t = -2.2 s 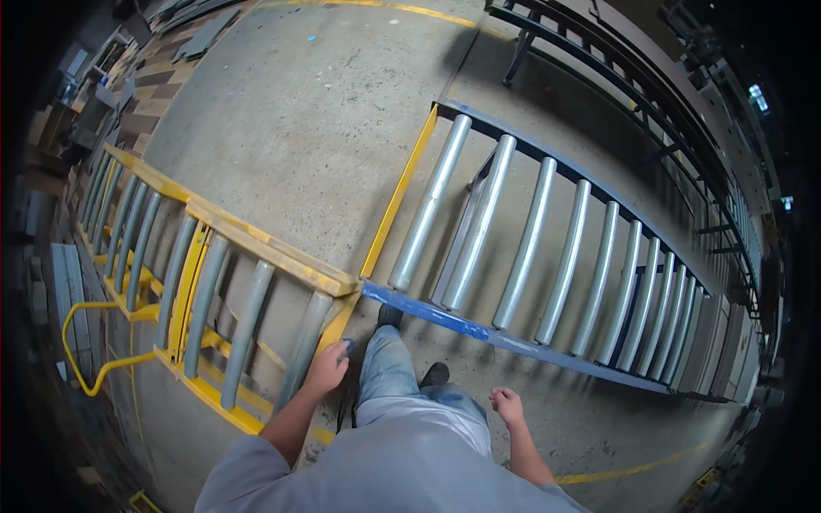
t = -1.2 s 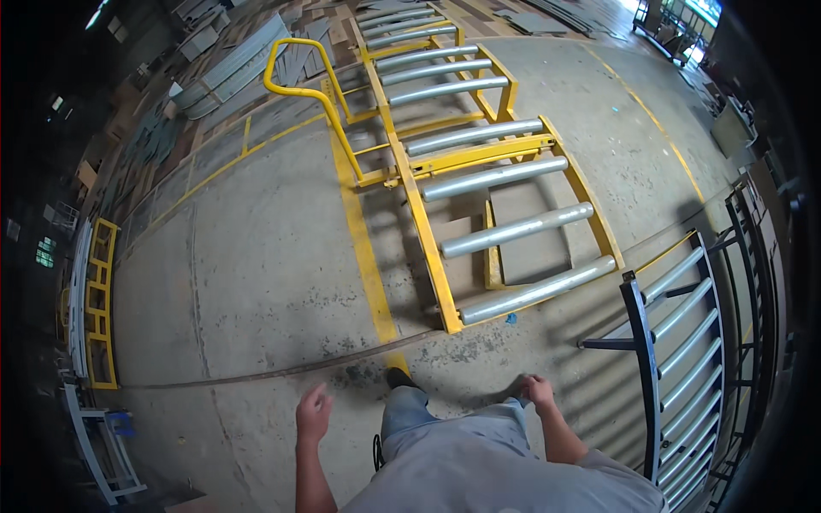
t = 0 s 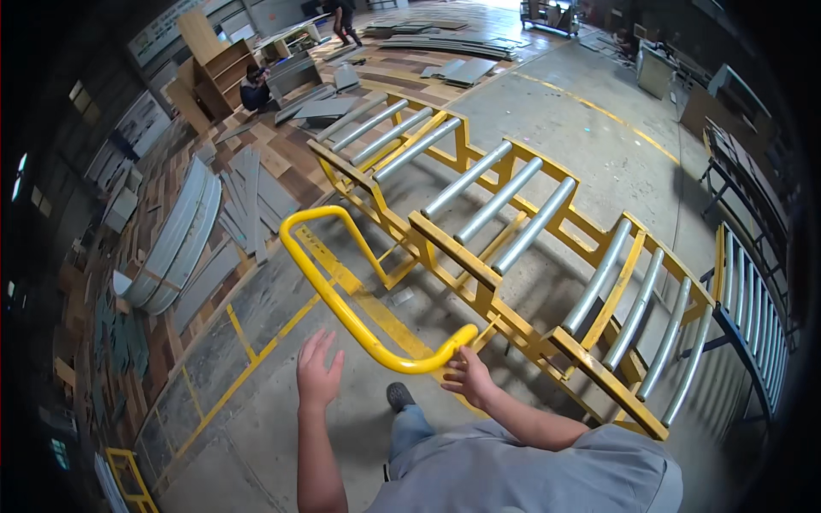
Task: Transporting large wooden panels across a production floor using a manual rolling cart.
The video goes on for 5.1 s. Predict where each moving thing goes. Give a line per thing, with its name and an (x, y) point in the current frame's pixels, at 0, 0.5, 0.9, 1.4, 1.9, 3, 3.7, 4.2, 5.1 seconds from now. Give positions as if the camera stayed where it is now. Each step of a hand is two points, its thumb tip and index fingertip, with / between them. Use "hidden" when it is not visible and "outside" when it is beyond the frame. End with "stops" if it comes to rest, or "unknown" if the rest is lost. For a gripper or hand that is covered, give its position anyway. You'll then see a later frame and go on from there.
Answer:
left hand: (338, 356)/(331, 337) (338, 301)/(329, 303) (342, 299)/(333, 301) (339, 302)/(332, 304) (340, 303)/(334, 304) (323, 260)/(313, 258) (315, 271)/(311, 271) (312, 269)/(305, 269) (317, 261)/(315, 263)
right hand: (459, 353)/(453, 358) (447, 348)/(452, 349) (451, 344)/(456, 344) (443, 343)/(448, 343) (439, 339)/(444, 340) (349, 330)/(370, 349) (359, 333)/(371, 354) (364, 340)/(367, 356) (370, 331)/(381, 350)

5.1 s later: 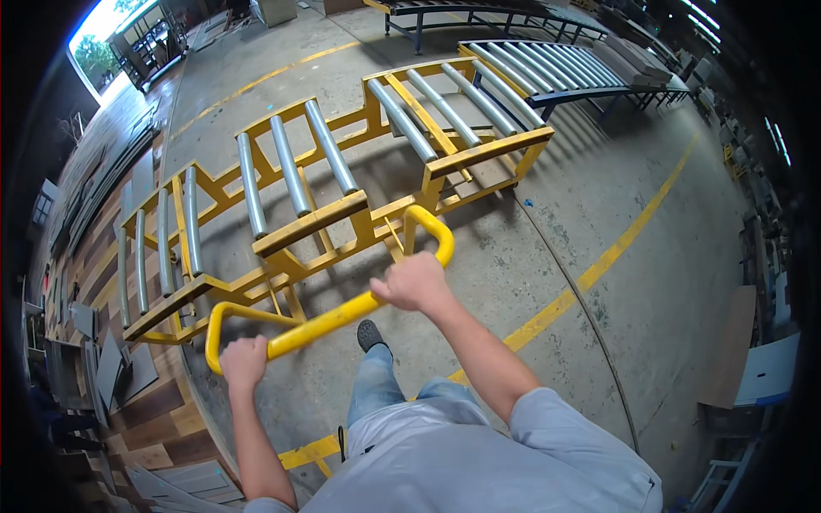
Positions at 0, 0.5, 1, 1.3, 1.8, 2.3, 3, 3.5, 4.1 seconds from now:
yellow roller cart: (289, 167) (285, 156) (274, 150) (278, 155) (277, 166) (324, 142) (287, 163) stops
left hand: (257, 338)/(256, 351) (247, 344)/(243, 358) (244, 353)/(241, 366) (256, 341)/(251, 351) (251, 321)/(249, 330) (206, 443)/(212, 438) (184, 492)/(192, 494) (99, 409)/(102, 411) (88, 271)/(90, 272)
right hand: (377, 284)/(401, 287) (375, 276)/(399, 281) (386, 282)/(410, 280) (415, 275)/(434, 268) (433, 258)/(450, 260) (412, 209)/(413, 206) (169, 322)/(176, 320) (131, 321)/(138, 321) (139, 306)/(143, 309)

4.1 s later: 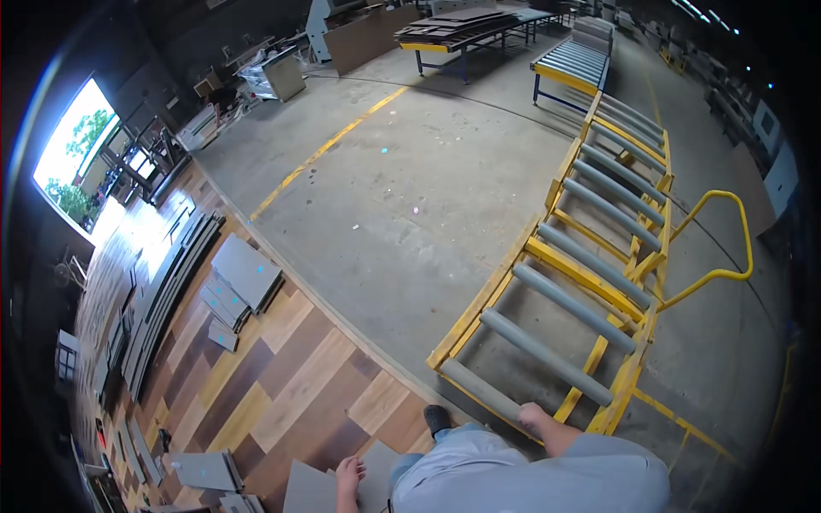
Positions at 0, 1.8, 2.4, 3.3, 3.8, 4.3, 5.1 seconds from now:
yellow roller cart: (613, 212) (613, 212) (613, 212) (632, 197) (633, 191) (638, 185) (649, 192)
left hand: (355, 461)/(357, 458) (411, 104)/(412, 108) (465, 90)/(464, 94) (559, 77)/(559, 81) (594, 116)/(596, 126) (598, 122)/(602, 129) (599, 123)/(601, 132)
right hand: (516, 423)/(519, 422) (457, 166)/(454, 168) (549, 112)/(548, 114) (592, 113)/(598, 117) (603, 137)/(598, 138) (596, 131)/(594, 131) (597, 125)/(595, 126)

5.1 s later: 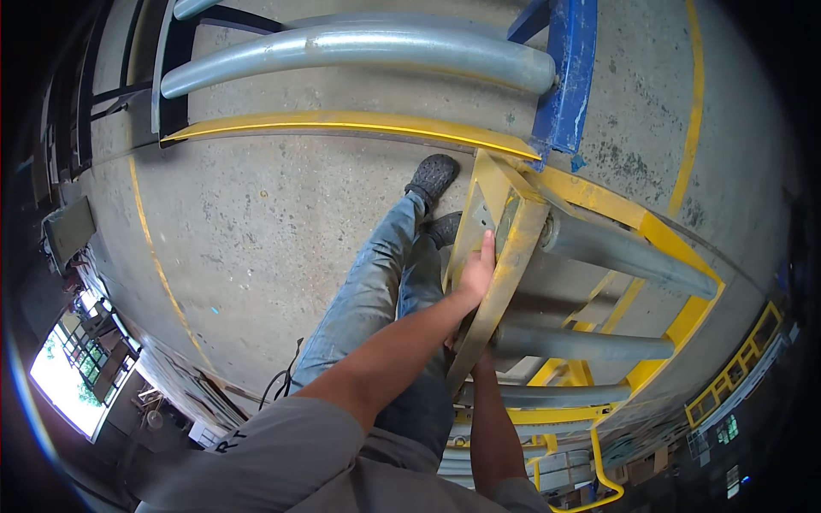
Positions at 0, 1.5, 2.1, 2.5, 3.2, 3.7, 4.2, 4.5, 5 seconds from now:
yellow roller cart: (526, 442) (429, 456) (337, 470) (277, 466) (174, 414) (123, 371) (96, 329) (88, 317) (76, 306)
left hand: (486, 232)/(493, 262) (324, 214)/(328, 225) (137, 222)/(141, 226) (112, 246)/(117, 248) (85, 235)/(90, 234) (79, 228)/(82, 227) (75, 192)/(73, 184) (75, 189)/(73, 180) (55, 172)/(53, 169)
right hand: (459, 330)/(451, 336) (389, 316)/(385, 314) (304, 319)/(312, 318) (240, 308)/(255, 303) (149, 269)/(158, 266) (117, 248)/(125, 248) (104, 235)/(110, 235) (100, 234)/(104, 234) (92, 230)/(96, 229)

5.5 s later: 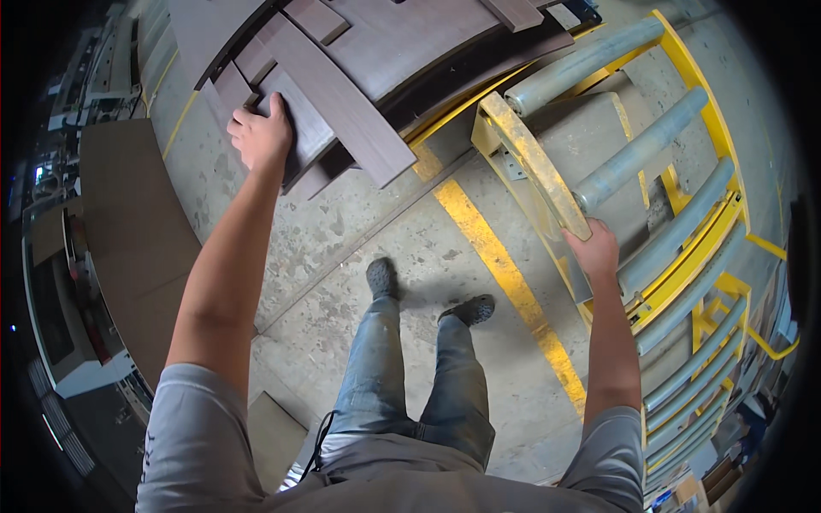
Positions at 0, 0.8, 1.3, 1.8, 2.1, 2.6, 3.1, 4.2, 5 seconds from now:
yellow roller cart: (693, 353) (677, 312) (677, 312) (677, 312) (677, 312) (677, 312) (677, 312) (694, 297) (679, 317)
stack of brown wooden panels: (340, 38) (337, 43) (309, 7) outside outside outside outside stops
yellow metal stop plate: (475, 99) (475, 99) (475, 99) (499, 87) (505, 85) (508, 95) (510, 94) (501, 105) (488, 115)
left hand: (278, 95)/(244, 112) (285, 89)/(256, 106) (263, 74)/(236, 90) (253, 54)/(230, 68) (250, 46)/(227, 58) (245, 44)/(224, 55) (244, 41)/(221, 53) (241, 49)/(219, 59) (239, 62)/(219, 70)
right hand: (569, 232)/(582, 223) (350, 147)/(375, 124) (390, 146)/(415, 137) (427, 133)/(429, 147) (418, 121)/(440, 131) (441, 133)/(434, 135) (434, 130)/(448, 143) (535, 160)/(559, 156) (432, 161)/(427, 151)

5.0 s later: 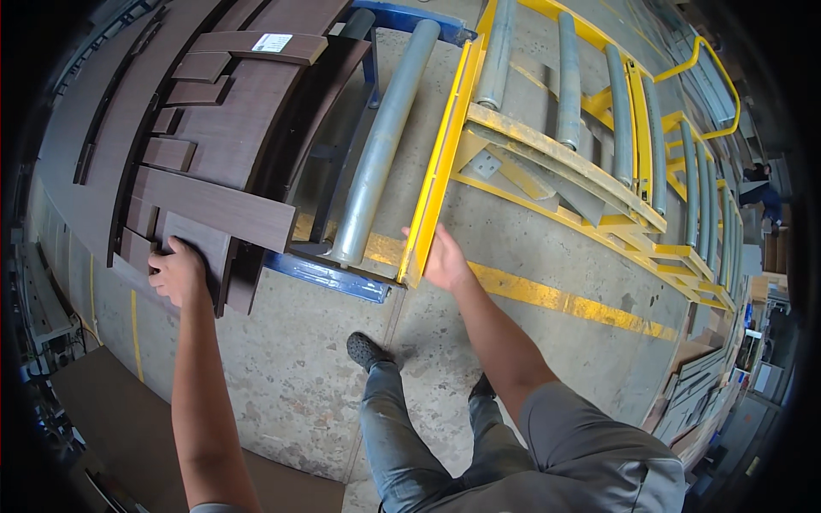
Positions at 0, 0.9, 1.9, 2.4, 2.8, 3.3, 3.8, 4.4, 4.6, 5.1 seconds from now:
yellow roller cart: (690, 182) (690, 182) (672, 116) (664, 103) (663, 100) (676, 111) (674, 112) (672, 109) (676, 96) (694, 81)
stack of brown wooden panels: (173, 135) (176, 127) (183, 118) (186, 115) (186, 114) (194, 98) (183, 102) (175, 116) (182, 113) (196, 107)
yellow metal stop plate: (443, 154) (444, 149) (451, 147) (451, 147) (451, 147) (452, 146) (446, 134) stops
right hand: (431, 225)/(416, 220) (417, 213)/(417, 215) (538, 109)/(547, 115) (546, 78)/(552, 90) (545, 72)/(556, 71) (434, 201)/(436, 206) (529, 76)/(539, 69) (531, 80)/(549, 86) (520, 93)/(540, 97) (502, 120)/(523, 118)

